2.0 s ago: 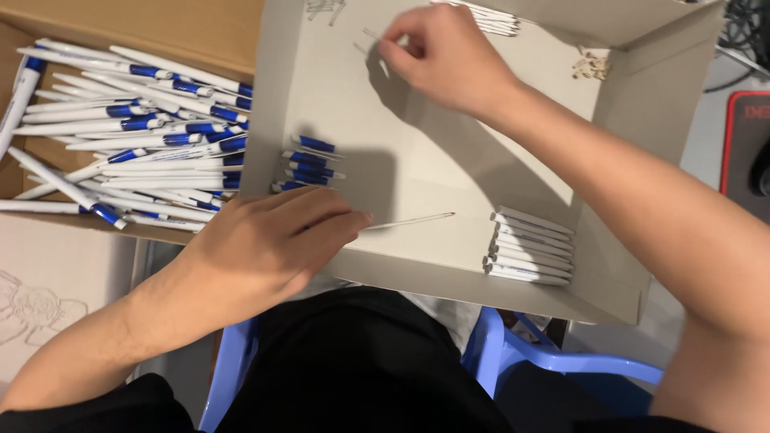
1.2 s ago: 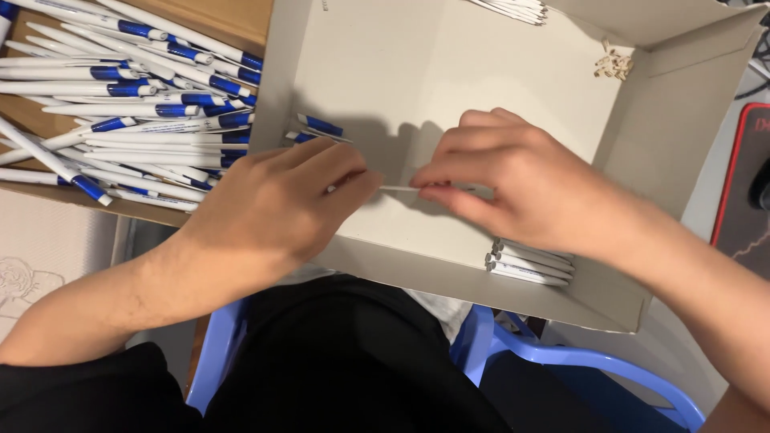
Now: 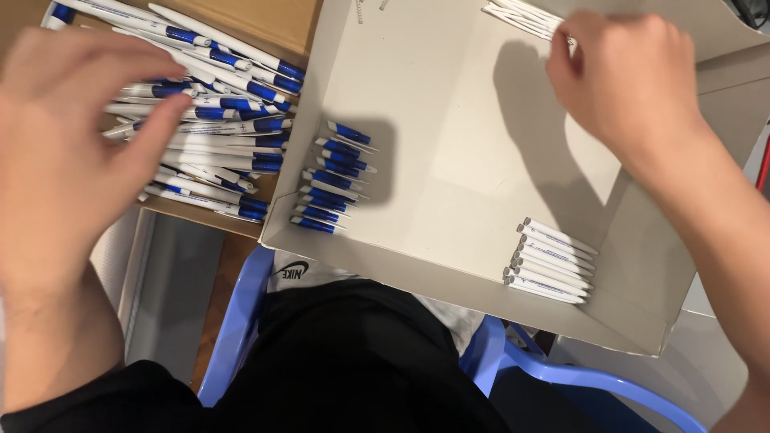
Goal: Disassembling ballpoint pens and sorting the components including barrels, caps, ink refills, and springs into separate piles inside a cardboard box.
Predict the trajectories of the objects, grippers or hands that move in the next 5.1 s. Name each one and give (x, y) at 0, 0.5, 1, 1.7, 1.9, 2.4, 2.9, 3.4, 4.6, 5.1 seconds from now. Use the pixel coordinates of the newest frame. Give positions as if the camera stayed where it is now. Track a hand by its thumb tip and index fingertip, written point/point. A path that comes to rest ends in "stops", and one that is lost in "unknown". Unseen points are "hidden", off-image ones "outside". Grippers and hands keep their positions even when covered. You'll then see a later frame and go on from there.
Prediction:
white pen barrel: hidden hidden hidden hidden hidden hidden (200, 55) (540, 231) (524, 237) (524, 243)
blue pen cap with white clip: hidden hidden hidden hidden hidden (204, 52) (27, 132) (467, 232) (458, 215) (462, 220)
left hand: (187, 86)/(179, 70) (224, 63)/(221, 75) (278, 63)/(275, 65) (261, 64)/(222, 87) (243, 66)/(213, 82) (211, 69)/(216, 43) (67, 215)/(98, 162) (449, 245)/(443, 233) (455, 226)/(465, 202) (443, 215)/(472, 200)
right hand: (571, 39)/(590, 66) (630, 238)/(587, 252) (568, 261)/(552, 257) (575, 254)/(560, 246) (576, 255)/(560, 244) (579, 257)/(563, 247) (666, 273)/(652, 258) (574, 244)/(589, 230) (554, 250)/(544, 233) (565, 252)/(544, 268)

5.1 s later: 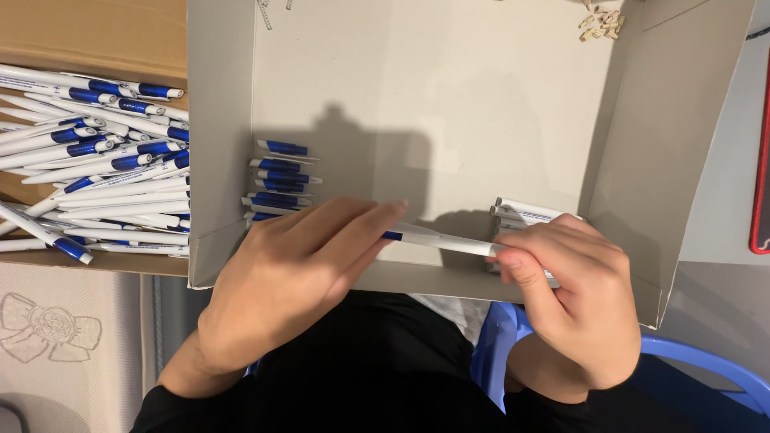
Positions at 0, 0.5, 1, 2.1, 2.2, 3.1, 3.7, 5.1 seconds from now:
blue pen cap with white clip: (390, 235) (391, 243) (385, 255) (378, 234) stops
left hand: (372, 232)/(393, 211) (383, 247)/(386, 233) (391, 274)/(366, 257) (379, 248)/(383, 226) (380, 249)/(384, 225) (379, 253)/(391, 224) (380, 252)/(391, 229) (377, 251)/(390, 235)
right hand: (511, 248)/(500, 265) (514, 253)/(501, 264) (517, 263)/(504, 264) (512, 242)/(486, 236) (509, 241)/(493, 251) (491, 246)/(491, 250) (490, 248)/(489, 239) (492, 248)/(471, 243)

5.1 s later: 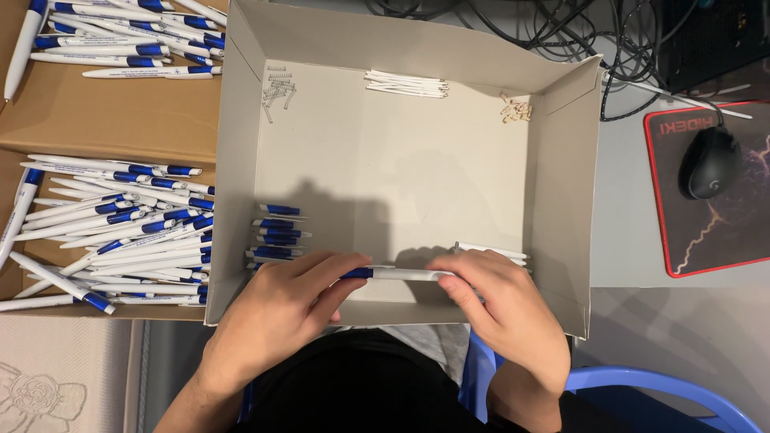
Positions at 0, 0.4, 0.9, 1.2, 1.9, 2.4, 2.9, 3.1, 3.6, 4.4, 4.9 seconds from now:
white pen barrel: (417, 274) (418, 274) (419, 276) (419, 277) (423, 278) (428, 274) (434, 267) (437, 265) (436, 264) (445, 262) (438, 264)
blue pen cap with white clip: (357, 273) (358, 273) (362, 274) (362, 274) (366, 277) (368, 276) (353, 267) (352, 269) (312, 271) (267, 195) (414, 109)
left hand: (356, 283)/(365, 270) (354, 285)/(366, 270) (357, 286)/(369, 267) (357, 286)/(370, 263) (360, 286)/(375, 269) (360, 286)/(366, 279) (349, 280)/(358, 248) (344, 279)/(356, 254) (314, 277)/(318, 261) (272, 209)/(275, 194) (385, 113)/(379, 121)
right hand: (444, 276)/(431, 276) (438, 280)/(440, 280) (439, 284)/(441, 280) (444, 279)/(437, 281) (440, 284)/(433, 283) (442, 281)/(437, 273) (447, 277)/(444, 268) (449, 277)/(446, 268) (447, 277)/(446, 266) (457, 276)/(457, 270) (452, 279)/(452, 271)

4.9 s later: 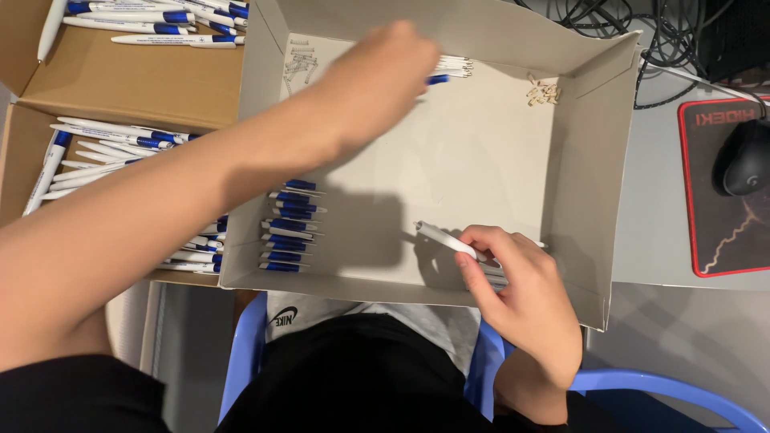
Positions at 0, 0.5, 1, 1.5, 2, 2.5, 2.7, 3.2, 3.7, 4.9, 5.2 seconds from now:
white pen barrel: (451, 242) (472, 240) (474, 245) (456, 248) (438, 250) (423, 256) (406, 261) (371, 261) (412, 249) (488, 281) (495, 287)
blue pen cap with white clip: (436, 79) (407, 75) (381, 72) (356, 68) (333, 112) (306, 164) (293, 188) stops
thin white ink refill: hidden hidden hidden hidden hidden hidden (373, 251) (362, 257) (357, 248) (356, 233) (358, 234)
small metal spring: hidden hidden hidden hidden hidden hidden hidden hidden (417, 245) (402, 231) (404, 233)
left hand: (405, 86)/(399, 93) (498, 83)/(509, 110) (507, 71)/(528, 85) (326, 66)/(328, 58) (271, 180)/(265, 205) (299, 203)/(303, 208) (382, 276)/(407, 238) (368, 261)/(384, 262) (330, 258)/(345, 254) (307, 245)/(313, 231) (307, 244)/(313, 234)
right hand: (465, 257)/(465, 249) (463, 255)/(463, 245) (465, 259)/(465, 252) (464, 262)/(463, 251) (460, 264)/(461, 258) (460, 263)/(453, 253) (461, 262)/(450, 253) (457, 256)/(447, 245) (502, 251)/(496, 243) (525, 286)/(533, 289) (528, 296)/(541, 299)

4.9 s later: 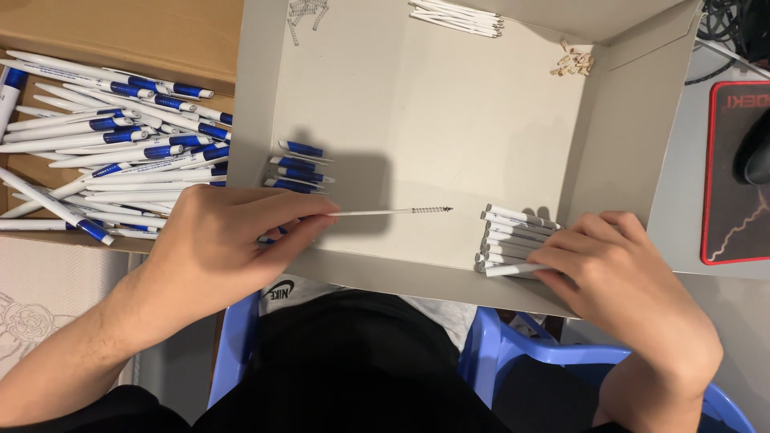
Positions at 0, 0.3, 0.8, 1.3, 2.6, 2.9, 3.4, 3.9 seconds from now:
thin white ink refill: (389, 212) (390, 213) (393, 219) (410, 248) (420, 82) (451, 49) (452, 44) (454, 39)
small metal spring: (430, 209) (431, 212) (433, 220) (455, 250) (530, 237) (515, 239) (508, 239) hidden
left hand: (320, 221)/(328, 206) (320, 220)/(328, 209) (324, 223)/(331, 212) (350, 241)/(350, 239) (371, 78)/(310, 103) (415, 41)/(392, 53) (434, 53)/(428, 63) (478, 260)/(465, 240)
right hand: (540, 270)/(547, 273) (540, 279)/(554, 283) (531, 274)/(555, 278) (484, 252)/(481, 260) (533, 238)/(528, 239) (524, 243)/(517, 241) (515, 244)/(513, 245) (500, 248)/(502, 248)

